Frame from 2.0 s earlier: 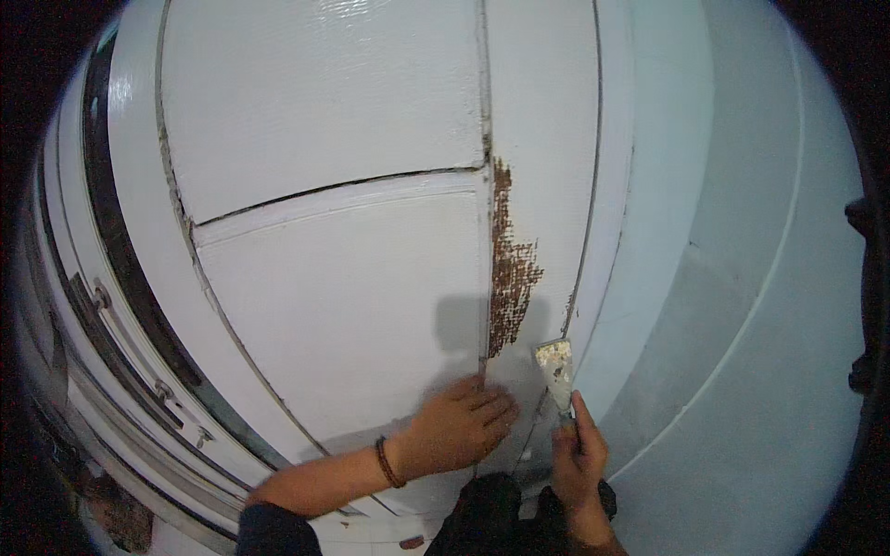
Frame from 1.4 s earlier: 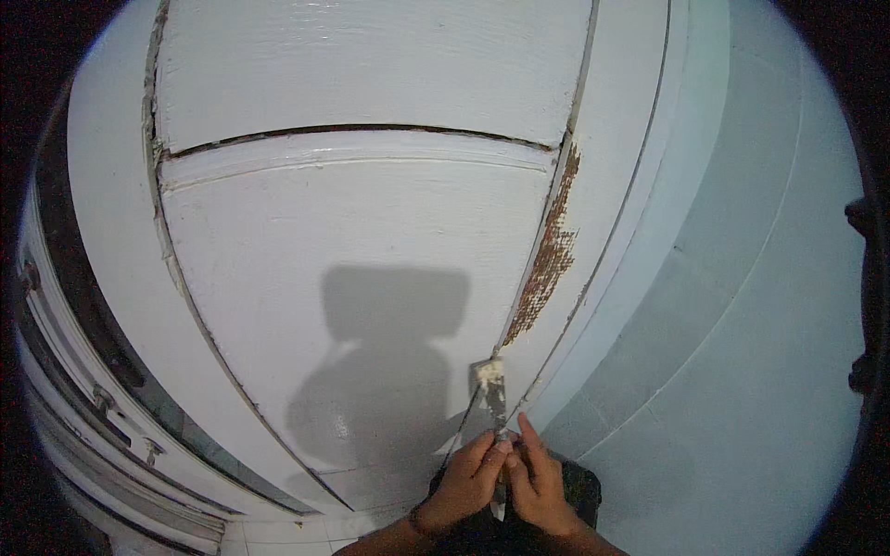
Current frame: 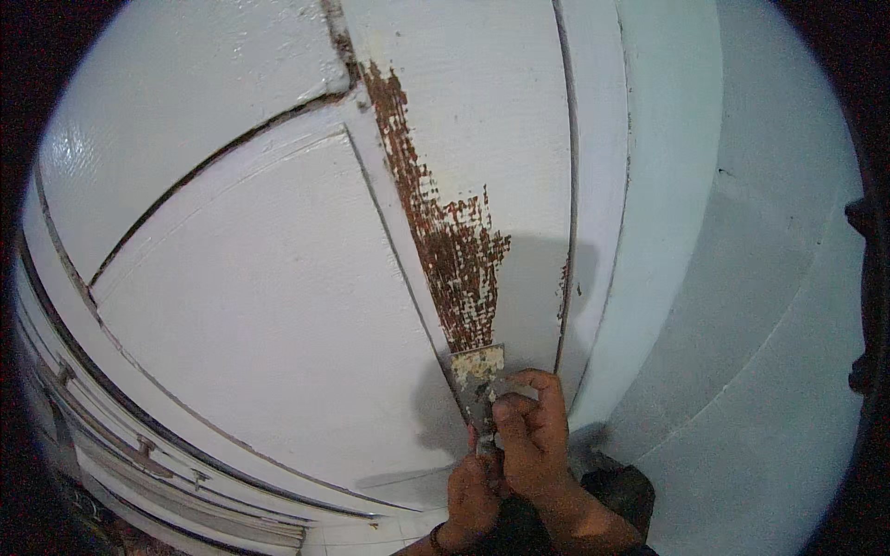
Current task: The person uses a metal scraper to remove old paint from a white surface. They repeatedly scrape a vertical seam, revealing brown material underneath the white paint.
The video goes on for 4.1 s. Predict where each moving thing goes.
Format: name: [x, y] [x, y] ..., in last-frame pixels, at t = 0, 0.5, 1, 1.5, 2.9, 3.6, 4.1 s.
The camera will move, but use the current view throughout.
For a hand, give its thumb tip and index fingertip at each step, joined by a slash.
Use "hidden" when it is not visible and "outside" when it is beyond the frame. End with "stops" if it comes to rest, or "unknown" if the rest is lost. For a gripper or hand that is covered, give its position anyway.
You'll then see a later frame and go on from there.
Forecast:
metal paint scraper: [481, 395] [455, 398] [448, 395] [449, 394] [452, 383] stops
left hand: [510, 468]/[495, 454] [482, 472]/[465, 444] [484, 483]/[461, 447] [486, 481]/[467, 461] [492, 472]/[477, 462] stops
right hand: [505, 396]/[504, 373] [461, 399]/[445, 408] [462, 394]/[444, 407] stops

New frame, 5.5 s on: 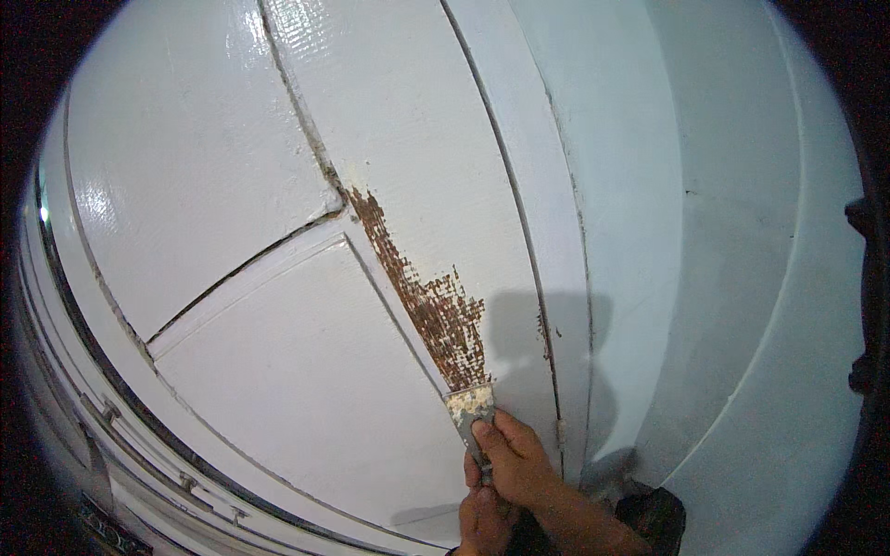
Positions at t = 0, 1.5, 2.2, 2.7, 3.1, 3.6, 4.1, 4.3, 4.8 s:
metal paint scraper: [474, 423] [475, 419] [504, 425] [518, 411] [519, 403] [520, 397] [523, 398] [522, 405] [526, 406]
left hand: [515, 502]/[500, 493] [497, 490]/[497, 502] [503, 486]/[517, 484] [530, 479]/[508, 444] [539, 477]/[525, 452] [534, 469]/[510, 435] [552, 475]/[531, 440] [548, 475]/[512, 439] [543, 475]/[527, 443]
right hand: [474, 419]/[465, 437] [477, 420]/[469, 441] [506, 422]/[491, 434] [520, 412]/[514, 416] [523, 404]/[513, 417] [523, 400]/[519, 407] [527, 399]/[529, 410] [522, 397]/[520, 409] [527, 409]/[520, 422]

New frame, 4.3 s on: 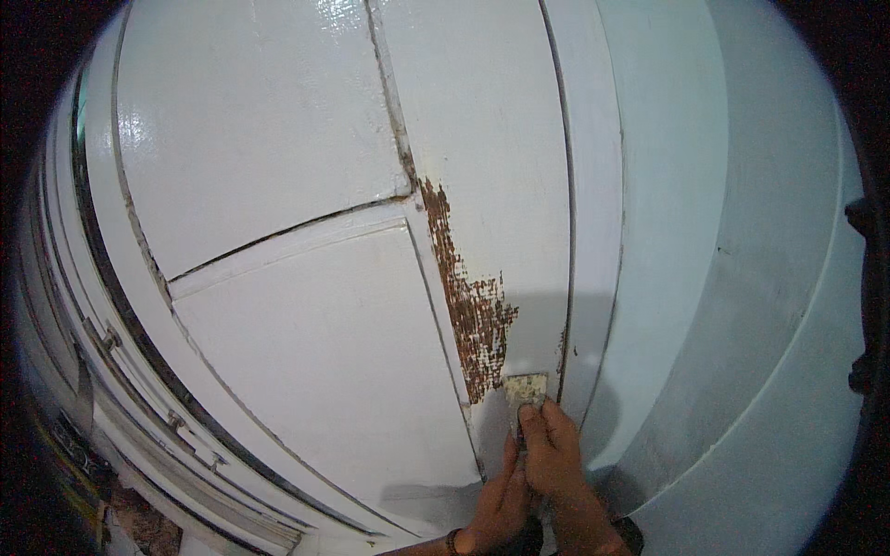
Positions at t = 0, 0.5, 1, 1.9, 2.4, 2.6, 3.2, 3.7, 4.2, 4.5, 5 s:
left hand: [528, 480]/[501, 439] [524, 479]/[514, 445] [520, 477]/[506, 442] [521, 479]/[514, 451] [519, 475]/[503, 437] [520, 474]/[502, 436] [517, 480]/[511, 445] [517, 477]/[521, 457] [527, 468]/[524, 445] [521, 471]/[523, 444] [522, 463]/[519, 427]

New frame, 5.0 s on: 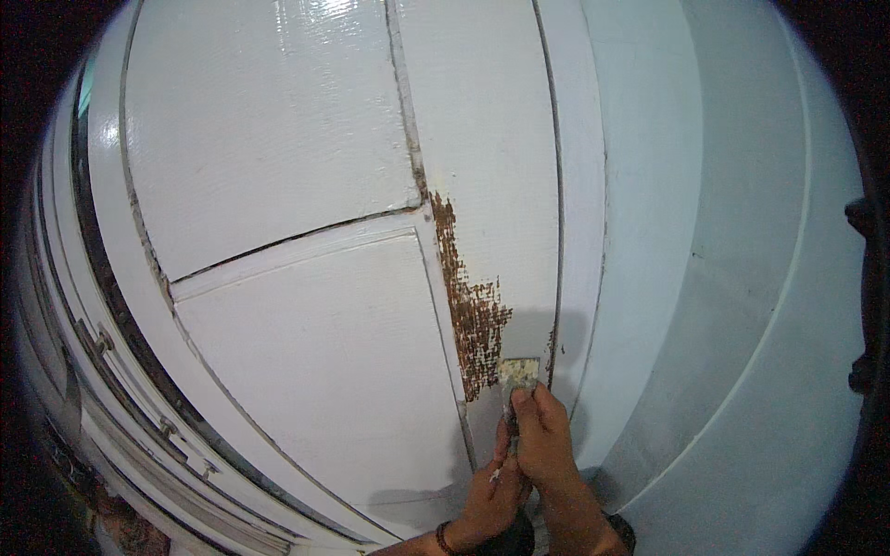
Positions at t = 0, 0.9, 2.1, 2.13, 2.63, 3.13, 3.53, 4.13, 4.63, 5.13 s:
metal paint scraper: [515, 392] [533, 348] hidden hidden [529, 430] [494, 328] [495, 335] [492, 335] [492, 322] [495, 332]
left hand: [515, 459]/[510, 426] [525, 425]/[546, 429] [443, 331]/[441, 273] [446, 332]/[442, 272] [432, 313]/[421, 241] [424, 312]/[428, 244] stops
right hand: [514, 390]/[503, 398] [536, 344]/[525, 359] [535, 505]/[540, 491] [534, 504]/[539, 489] [527, 463]/[543, 412] [505, 373]/[503, 309] [499, 367]/[500, 312] [497, 365]/[503, 313] [485, 361]/[496, 306] [489, 364]/[499, 309]

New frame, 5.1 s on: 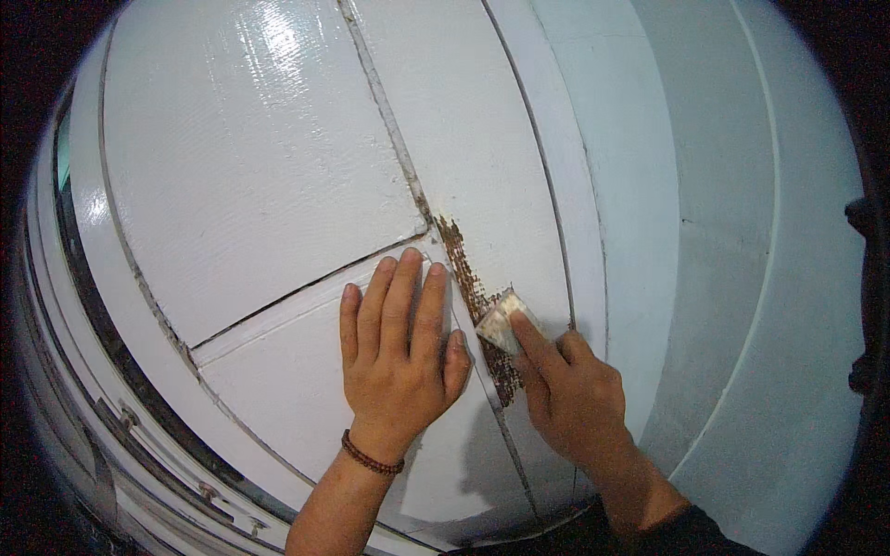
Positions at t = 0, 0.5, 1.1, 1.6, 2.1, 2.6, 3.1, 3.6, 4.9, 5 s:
metal paint scraper: [516, 335] [515, 334] [515, 333] [511, 322] [516, 330] [514, 327] [536, 350] [552, 324] [555, 308] [554, 302]
right hand: [516, 367]/[515, 314] [516, 370]/[513, 317] [515, 371]/[514, 316] [514, 366]/[512, 307] [515, 365]/[514, 311] [514, 357]/[510, 301] [531, 376]/[533, 323] [541, 351]/[537, 294] [546, 332]/[537, 282] [544, 332]/[536, 283]

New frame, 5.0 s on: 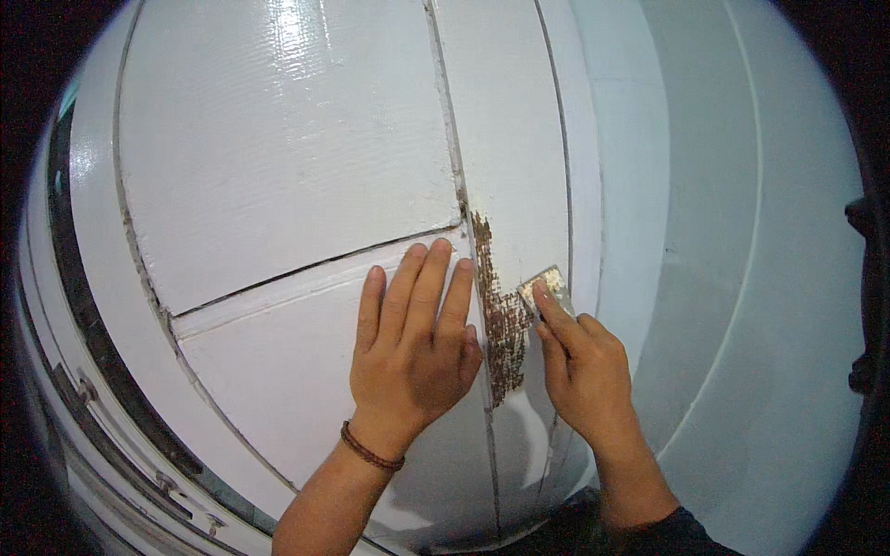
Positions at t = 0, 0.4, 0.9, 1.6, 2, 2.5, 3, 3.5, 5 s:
metal paint scraper: [553, 307] [552, 296] [551, 300] [553, 303] [545, 331] [543, 314] [533, 277] [530, 227] [549, 410]
right hand: [542, 335]/[538, 288] [548, 325]/[542, 281] [541, 327]/[537, 275] [542, 324]/[536, 276] [535, 351]/[527, 302] [532, 342]/[525, 288] [529, 318]/[521, 263] [531, 259]/[521, 212] [553, 431]/[551, 384]

